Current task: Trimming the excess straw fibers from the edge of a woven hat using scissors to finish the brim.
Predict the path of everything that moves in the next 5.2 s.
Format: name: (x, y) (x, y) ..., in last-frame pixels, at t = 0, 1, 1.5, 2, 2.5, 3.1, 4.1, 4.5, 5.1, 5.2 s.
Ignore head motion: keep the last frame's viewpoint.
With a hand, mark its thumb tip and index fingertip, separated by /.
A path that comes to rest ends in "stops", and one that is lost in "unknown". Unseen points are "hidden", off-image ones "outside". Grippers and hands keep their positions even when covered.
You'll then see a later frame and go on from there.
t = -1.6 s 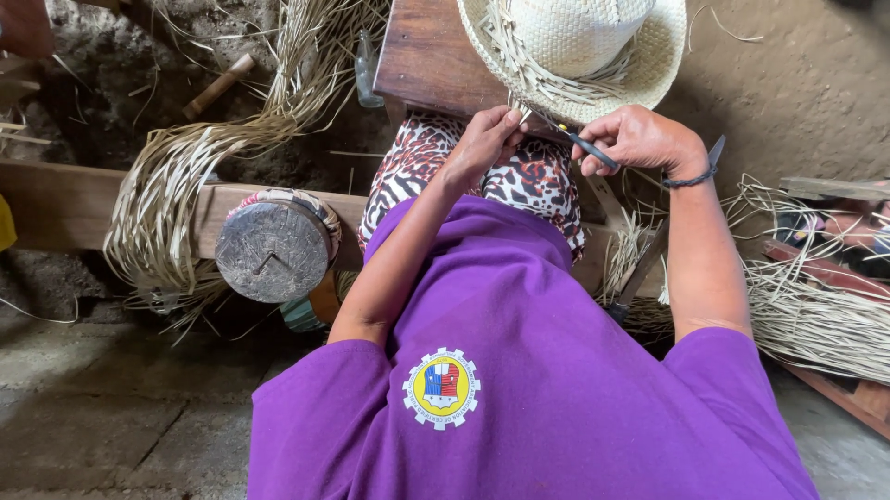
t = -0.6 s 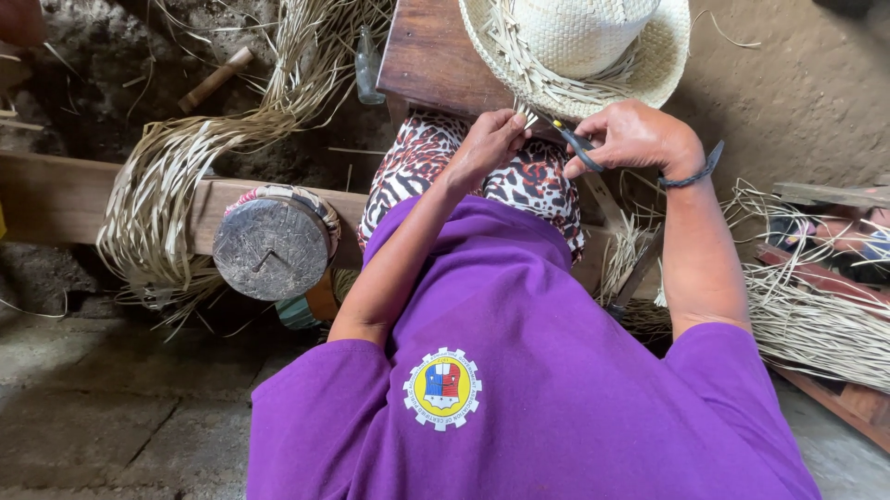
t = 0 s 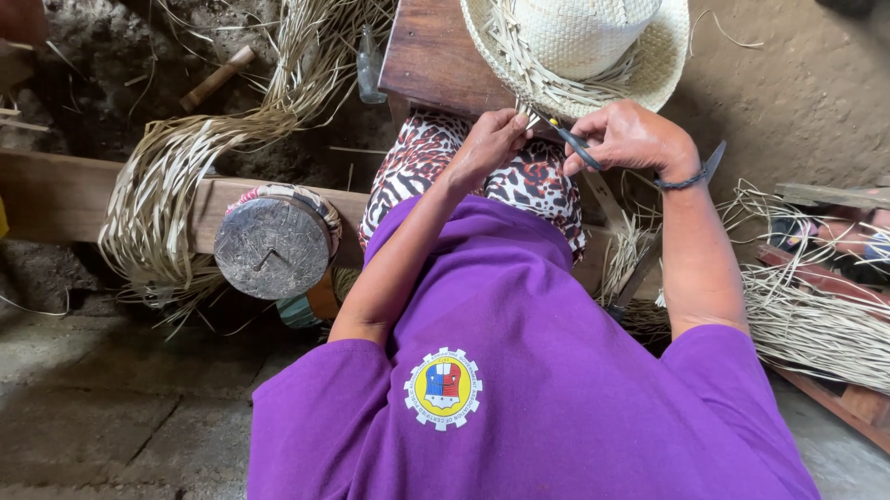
black-handled scissors: (563, 131) (563, 137) (637, 133) (608, 115) (597, 126) (582, 183) (561, 152) (558, 158) (613, 135) (598, 139)
left hand: (526, 113)/(531, 134) (521, 121)/(526, 144) (519, 68)/(530, 63) (514, 65)/(525, 72) (551, 141)/(545, 138) (510, 122)/(515, 137) (521, 125)/(523, 140) (511, 134)/(511, 151) (484, 65)/(474, 85) (491, 107)/(478, 130)
right hand: (563, 173)/(571, 157) (566, 176)/(571, 162) (613, 169)/(621, 138) (594, 133)/(616, 115) (569, 141)/(595, 126) (582, 222)/(594, 208) (563, 194)/(568, 178) (560, 199)/(564, 182) (589, 167)/(609, 133) (584, 160)/(603, 125)

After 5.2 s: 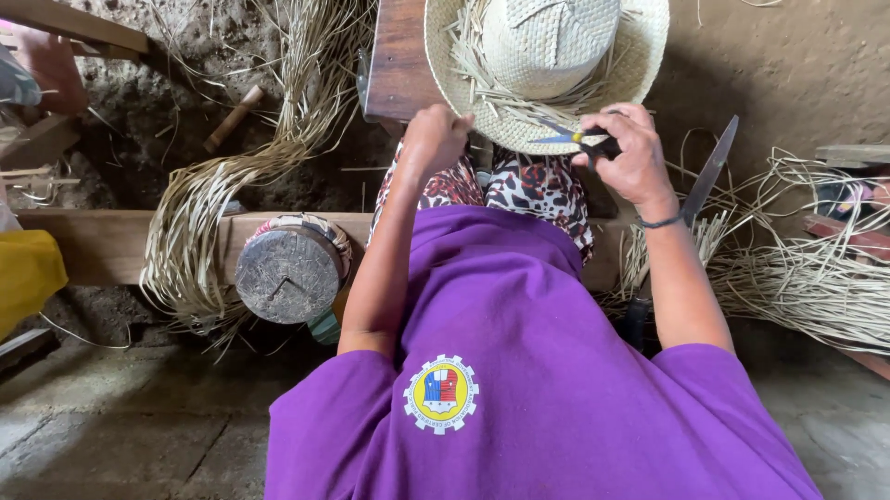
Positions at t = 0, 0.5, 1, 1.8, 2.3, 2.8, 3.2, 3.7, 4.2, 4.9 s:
woven straw hat: (547, 50) (555, 33) (548, 33) (543, 32) (543, 32) (543, 33) (540, 32) stops
black-handled scissors: (581, 139) (587, 109) (578, 143) (543, 142) (542, 142) (545, 146) (543, 144) (544, 145) (537, 144) (535, 142)
left hand: (471, 121)/(463, 143) (502, 102)/(512, 103) (491, 113)/(498, 125) (498, 122)/(502, 140) (499, 121)/(501, 140) (506, 131)/(506, 151) (507, 138)/(507, 158) stops
right hand: (571, 161)/(584, 124) (561, 127)/(585, 111) (566, 189)/(577, 148) (543, 182)/(555, 166) (543, 184)/(548, 167) (549, 186)/(550, 166) (551, 183)/(552, 164) (554, 186)/(557, 164) (546, 186)/(551, 167) (541, 183)/(554, 168)

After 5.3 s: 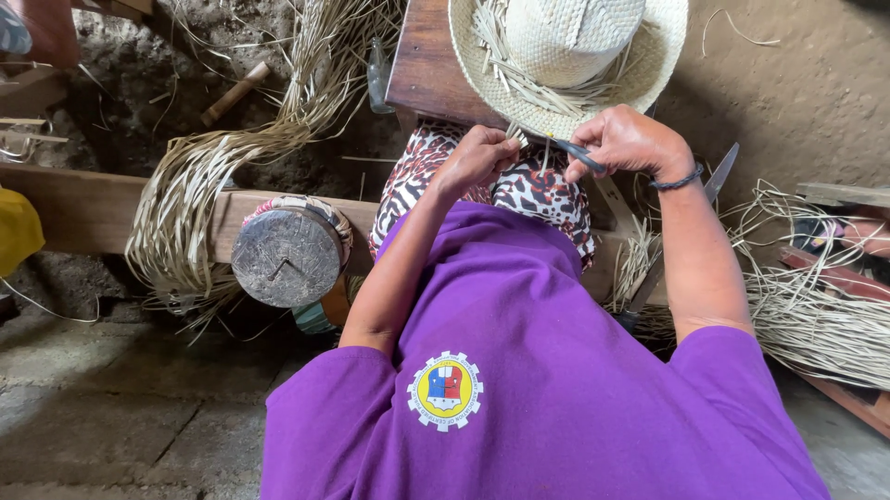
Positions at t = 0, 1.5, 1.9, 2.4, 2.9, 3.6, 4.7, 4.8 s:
black-handled scissors: (562, 143) (588, 123) (574, 174) (556, 152) (554, 151) (554, 152) (546, 147) (545, 148)
left hand: (520, 139)/(517, 160) (515, 129)/(512, 134) (505, 125)/(508, 134) (512, 128)/(516, 142) (510, 126)/(513, 140) (509, 125)/(510, 136) (507, 126)/(507, 146) (509, 126)/(506, 147)
right hand: (566, 182)/(573, 164) (566, 157)/(593, 123) (577, 214)/(585, 197) (558, 190)/(562, 175) (554, 193)/(557, 176) (556, 196)/(558, 176) (541, 189)/(552, 173) (544, 189)/(553, 172)

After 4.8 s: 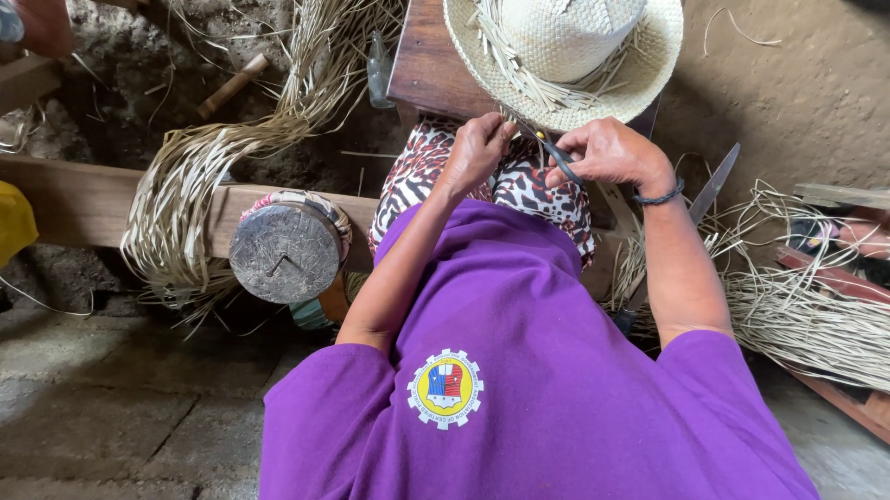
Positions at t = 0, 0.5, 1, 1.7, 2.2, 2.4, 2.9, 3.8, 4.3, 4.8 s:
woven straw hat: (565, 36) (565, 35) (564, 35) (565, 39) (567, 39) (585, 41) stops
black-handled scissors: (548, 144) (549, 141) (545, 142) (603, 120) (596, 121) (591, 122) (591, 121) (565, 149) stops
left hand: (512, 121)/(508, 143) (509, 123)/(507, 145) (505, 128)/(502, 145) (524, 72)/(521, 61) (516, 104)/(515, 117) (516, 97)/(523, 91) (518, 124)/(517, 131) (523, 121)/(525, 138) stops
right hand: (545, 186)/(555, 169) (547, 185)/(556, 166) (545, 183)/(553, 166) (583, 150)/(593, 130) (580, 133)/(600, 120) (570, 139)/(596, 123) (571, 153)/(598, 120) (561, 187)/(570, 175) (566, 190)/(571, 174) (559, 190)/(566, 174)

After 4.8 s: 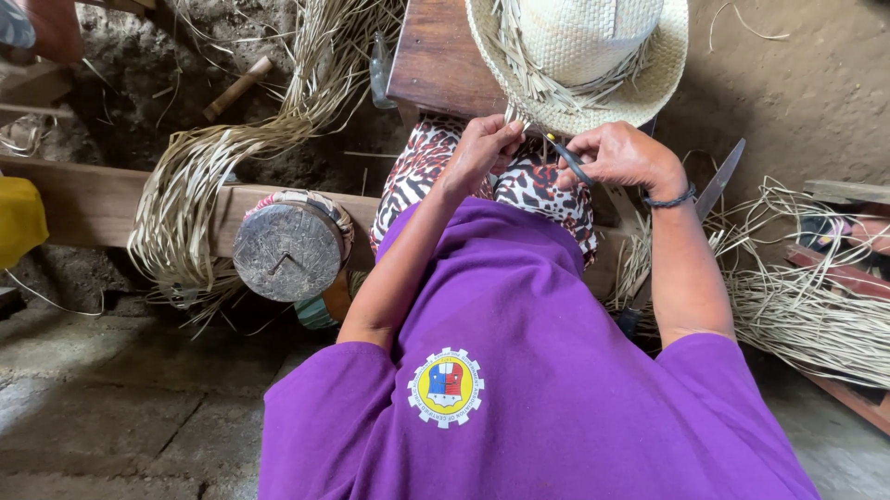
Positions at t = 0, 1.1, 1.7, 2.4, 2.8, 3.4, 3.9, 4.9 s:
woven straw hat: (580, 36) (582, 34) (581, 34) (580, 30) (580, 18) (586, 6) (584, 5) (575, 17)
black-handled scissors: (559, 146) (554, 140) (551, 137) (598, 123) (578, 93) (614, 70) (558, 68) (550, 159)
left hand: (520, 121)/(521, 138) (518, 123)/(521, 144) (514, 122)/(516, 142) (483, 35)/(491, 43) (493, 58)/(503, 69) (512, 67)/(525, 68) (496, 51)/(498, 56) (500, 105)/(499, 113)
right hand: (557, 187)/(564, 171) (548, 181)/(551, 166) (548, 176)/(556, 164) (570, 147)/(596, 124) (554, 113)/(575, 102) (572, 95)/(600, 81) (521, 95)/(549, 87) (535, 207)/(540, 186)

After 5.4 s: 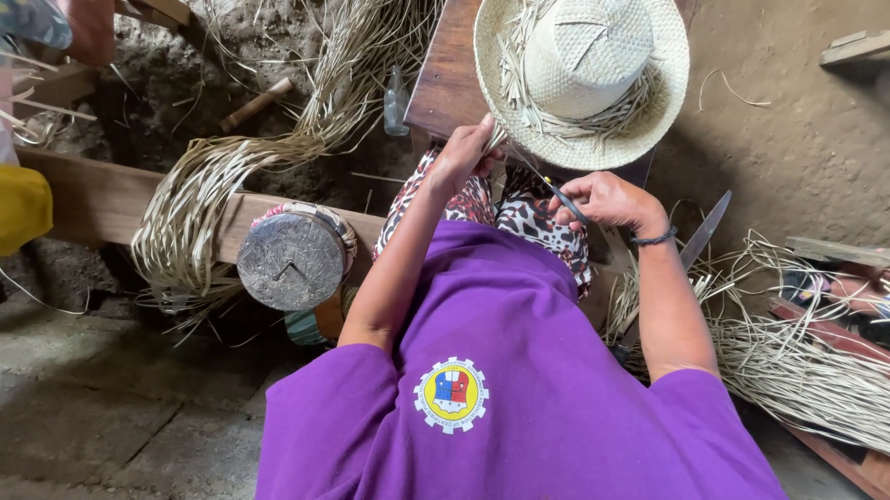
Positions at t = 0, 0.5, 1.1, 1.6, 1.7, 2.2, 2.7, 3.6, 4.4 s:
black-handled scissors: (555, 190) (547, 166) (546, 166) (544, 164) (544, 165) (548, 172) (565, 142) (583, 163) (558, 166)
left hand: (492, 119)/(503, 144) (501, 132)/(504, 151) (507, 135)/(509, 154) (505, 135)/(508, 152) (505, 136)/(508, 152) (491, 123)/(494, 133) (477, 99)/(482, 124) (510, 133)/(516, 145) (517, 142)/(522, 157)
right hand: (548, 227)/(547, 214) (540, 200)/(544, 193) (539, 200)/(540, 192) (535, 198)/(539, 190) (533, 199)/(537, 190) (538, 210)/(542, 199) (561, 158)/(572, 143) (564, 203)/(581, 166) (552, 201)/(564, 197)

